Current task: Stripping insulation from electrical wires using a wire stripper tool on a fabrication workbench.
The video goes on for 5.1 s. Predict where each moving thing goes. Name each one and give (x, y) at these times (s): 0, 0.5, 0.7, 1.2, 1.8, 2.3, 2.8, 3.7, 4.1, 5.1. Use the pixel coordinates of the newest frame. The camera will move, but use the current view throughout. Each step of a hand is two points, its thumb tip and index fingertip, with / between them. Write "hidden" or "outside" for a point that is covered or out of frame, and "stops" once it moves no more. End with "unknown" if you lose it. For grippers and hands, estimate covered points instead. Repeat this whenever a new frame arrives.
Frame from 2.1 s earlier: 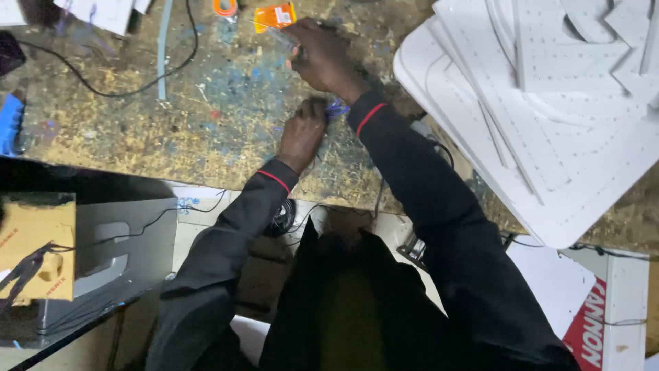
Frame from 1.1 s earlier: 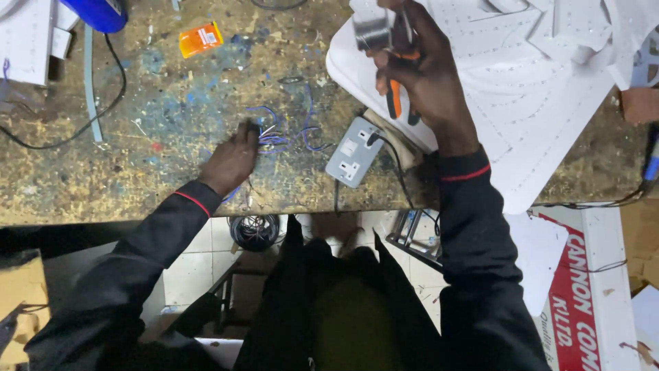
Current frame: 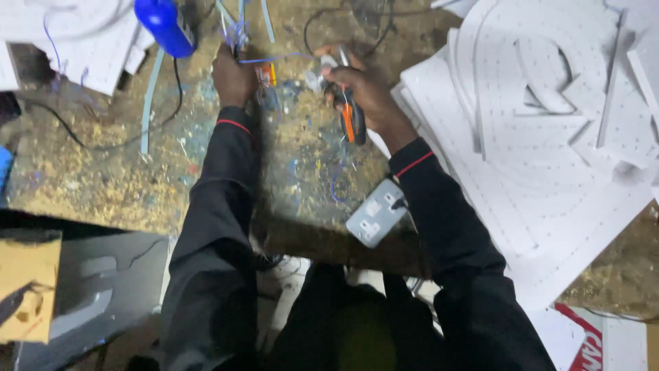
orange and black pliers: (350, 106) (349, 70) (360, 119) (360, 137) (391, 169) (381, 155) (531, 197) (611, 370) outside outside
solder spool with orange end: (321, 74) (340, 86) hidden hidden hidden hidden (510, 215) (637, 366) outside outside
bunch of short blue wires: (237, 39) (268, 29) (290, 46) (293, 39) (296, 31) (300, 59) (350, 80) (625, 301) outside outside
bunch of translucent glue sticks: (252, 15) (252, 15) (260, 17) (278, 20) (299, 24) (327, 30) (400, 49) outside outside outside
left hand: (253, 47)/(238, 48) (269, 39)/(259, 39) (285, 28)/(277, 23) (301, 27)/(284, 17) (300, 47)/(285, 41) (316, 84)/(317, 87) (356, 111)/(342, 93) (634, 311)/(603, 312) outside outside
right hand: (324, 72)/(318, 54) (334, 84)/(347, 87) (353, 125)/(360, 125) (353, 143)/(364, 149) (335, 147)/(350, 149) (333, 140)/(344, 130) (503, 191)/(495, 190) (648, 345)/(639, 335) outside outside

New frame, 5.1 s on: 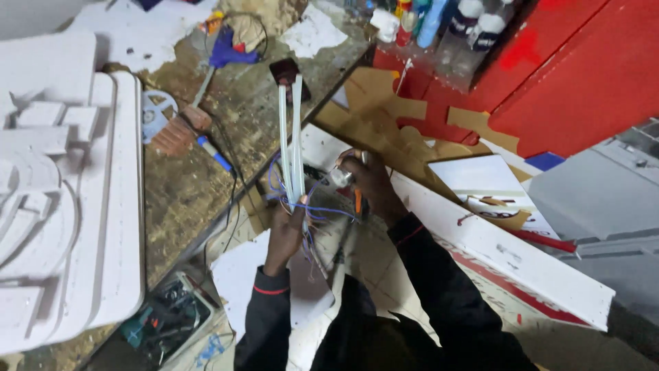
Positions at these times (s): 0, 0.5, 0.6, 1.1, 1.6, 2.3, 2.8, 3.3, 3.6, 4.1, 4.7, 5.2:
orange and black pliers: (360, 188) (329, 145) (315, 140) (269, 126) (241, 69) (183, 56) (219, 90) (202, 69) (198, 94) (204, 121) (198, 137) (200, 140)
solder spool with orange end: (341, 175) (315, 127) (304, 114) (258, 97) (211, 54) hidden hidden hidden (218, 69) stops
bunch of short blue wires: (293, 206) (274, 163) (248, 163) (216, 148) (191, 99) (197, 96) (217, 105) (209, 90) stops
bunch of translucent glue sticks: (291, 142) (265, 112) (227, 107) (176, 104) (142, 65) (167, 72) (196, 92) (200, 86) stops
blue-handled soldering iron: (211, 150) (211, 150) (211, 150) (211, 150) (211, 150) (211, 150) (211, 150) (211, 150) (204, 147) (175, 161) (160, 176) (174, 178)
ridged reddish brick: (181, 130) (181, 130) (181, 130) (181, 130) (181, 130) (181, 130) (181, 130) (181, 130) (181, 130) (188, 141) (181, 153) (171, 155)
left hand: (300, 196)/(314, 199) (284, 156)/(295, 172) (256, 153)/(270, 172) (221, 135)/(237, 151) (198, 95)/(207, 102) (202, 84)/(198, 100) (236, 111)/(218, 115) (224, 110)/(207, 112) (227, 150)/(201, 164) (187, 166)/(183, 172) (174, 181)/(169, 187) (186, 185)/(181, 191)
right hand: (334, 163)/(332, 164) (308, 109)/(313, 113) (300, 98)/(304, 103) (254, 87)/(257, 97) (204, 45)/(210, 50) (188, 69)/(189, 67) (229, 98)/(206, 89) (201, 76)/(198, 70) (197, 100)/(189, 94) (216, 130)/(196, 119) (208, 153)/(190, 138) (202, 156)/(186, 136)

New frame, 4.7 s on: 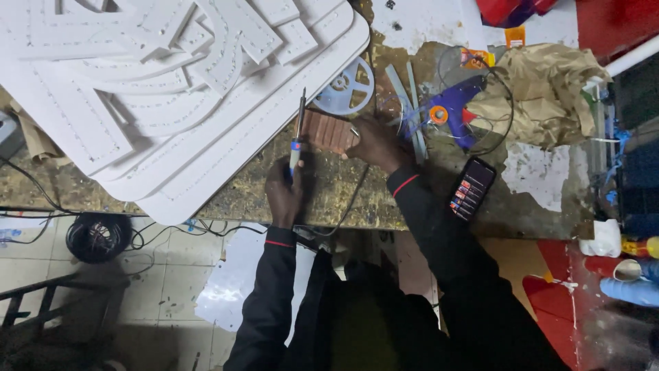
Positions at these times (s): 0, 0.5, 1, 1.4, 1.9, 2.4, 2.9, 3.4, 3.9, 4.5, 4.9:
orange and black pliers: (354, 133) (353, 144) (392, 143) (376, 177) (388, 183) (426, 168) (400, 171) (392, 183) (415, 188) (424, 184) (430, 183)
blue-handled soldering iron: (297, 147) (303, 155) (307, 158) (304, 162) (308, 166) stops
left hand: (300, 162)/(292, 158) (304, 171)/(295, 167) (317, 173)/(301, 163) (314, 177)/(288, 160) (384, 182)/(375, 174) (407, 181)/(404, 177) (380, 184)/(381, 181) (384, 190)/(384, 186) (430, 195)/(429, 193) (443, 194)/(445, 192) (445, 190)/(446, 186)
right hand: (346, 154)/(348, 125) (340, 158)/(348, 127) (365, 136)/(373, 120) (355, 170)/(368, 164) (375, 181)/(374, 171) (416, 169)/(407, 167) (384, 175)/(382, 170) (376, 196)/(375, 192) (405, 204)/(404, 200) (409, 204)/(409, 192) (418, 202)/(414, 190)

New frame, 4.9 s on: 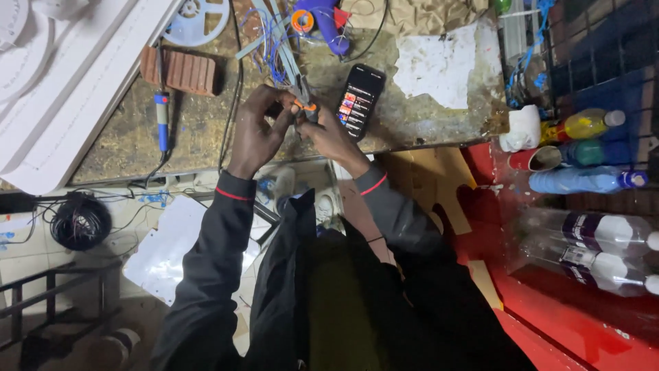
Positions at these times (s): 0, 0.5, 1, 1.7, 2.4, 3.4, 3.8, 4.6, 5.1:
orange and black pliers: (306, 104) (313, 96) (295, 96) (329, 83) (361, 70) (385, 84) (369, 78) (368, 80) (326, 64)
left hand: (294, 105)/(293, 100) (301, 96)/(298, 99) (284, 98)/(269, 98) (320, 87)/(310, 85) (331, 83)/(339, 73) (331, 95)/(347, 79) (333, 100)/(339, 88) (317, 98)/(320, 72) (241, 49)/(238, 54)
right hand: (299, 128)/(290, 115) (306, 118)/(301, 111) (289, 119)/(288, 113) (318, 103)/(311, 96) (361, 85)/(364, 65) (381, 92)/(385, 77) (365, 89)/(366, 76) (361, 90)/(362, 76) (317, 76)/(322, 59)

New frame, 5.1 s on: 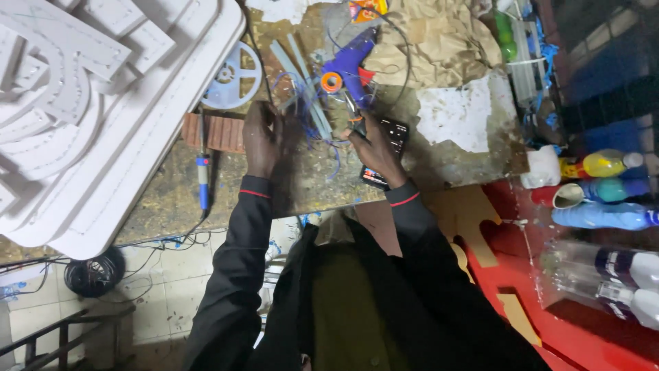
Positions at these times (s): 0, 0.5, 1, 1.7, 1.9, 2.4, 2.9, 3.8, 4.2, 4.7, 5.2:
orange and black pliers: (354, 117) (334, 109) (348, 116) (307, 108) (309, 108) (313, 107) (267, 117) (342, 121) (331, 155) (320, 202) (336, 234)
single blue wire: hidden hidden (309, 66) (247, 81) (226, 86) (192, 94) (237, 138) (281, 159) (270, 188) (265, 234) (282, 266)
left hand: (276, 109)/(273, 114) (296, 86)/(297, 78) (298, 66)/(297, 67) (249, 96)/(252, 92) (229, 102)/(231, 95) (189, 104)/(195, 100) (221, 118)/(224, 116) (254, 188)/(259, 193) (229, 216)/(234, 225) (225, 265)/(233, 267) (237, 294)/(243, 291)
right hand: (347, 129)/(350, 113) (325, 117)/(328, 109) (334, 118)/(336, 109) (286, 115)/(291, 100) (291, 118)/(296, 103) (298, 111)/(303, 102) (241, 121)/(243, 101) (317, 130)/(326, 121) (309, 162)/(316, 154) (304, 209)/(309, 201) (319, 243)/(322, 236)

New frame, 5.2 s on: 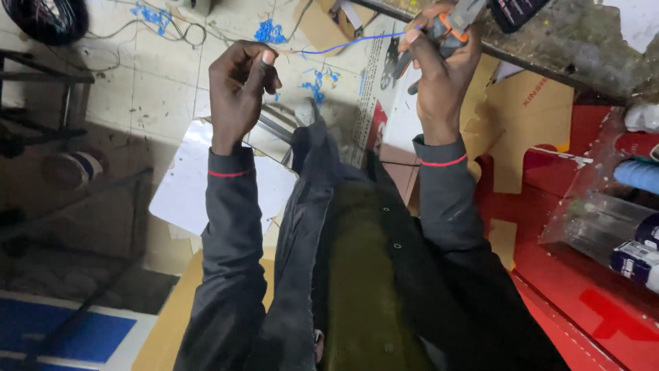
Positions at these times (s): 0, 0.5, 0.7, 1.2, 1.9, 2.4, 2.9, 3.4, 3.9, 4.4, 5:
orange and black pliers: (450, 28) (420, 52) (392, 65) (328, 111) (306, 109) (300, 89) (301, 71) (298, 79) (305, 98) (348, 123) (370, 108)
single blue wire: (348, 43) (328, 70) (316, 88) (310, 116) hidden hidden hidden hidden hidden hidden (317, 95)
thin dark wire piece: hidden hidden hidden hidden hidden (278, 56) (279, 62) (280, 70) (282, 79) (311, 128) (331, 95)
left hand: (271, 52)/(275, 59) (263, 82)/(266, 87) (262, 102)/(265, 109) (304, 113)/(308, 105) (296, 119)/(299, 115) (281, 96)/(282, 92) (280, 65)/(284, 54) (287, 84)/(288, 87) (287, 85)/(293, 87) (312, 125)/(320, 127) (299, 66)/(319, 70)
right hand: (416, 33)/(428, 23) (390, 54)/(398, 48) (367, 70)/(375, 60) (315, 117)/(317, 109) (299, 113)/(300, 108) (299, 94)/(299, 91) (305, 79)/(301, 64) (299, 85)/(296, 74) (295, 96)/(298, 88) (328, 126)/(328, 107) (344, 111)/(341, 84)

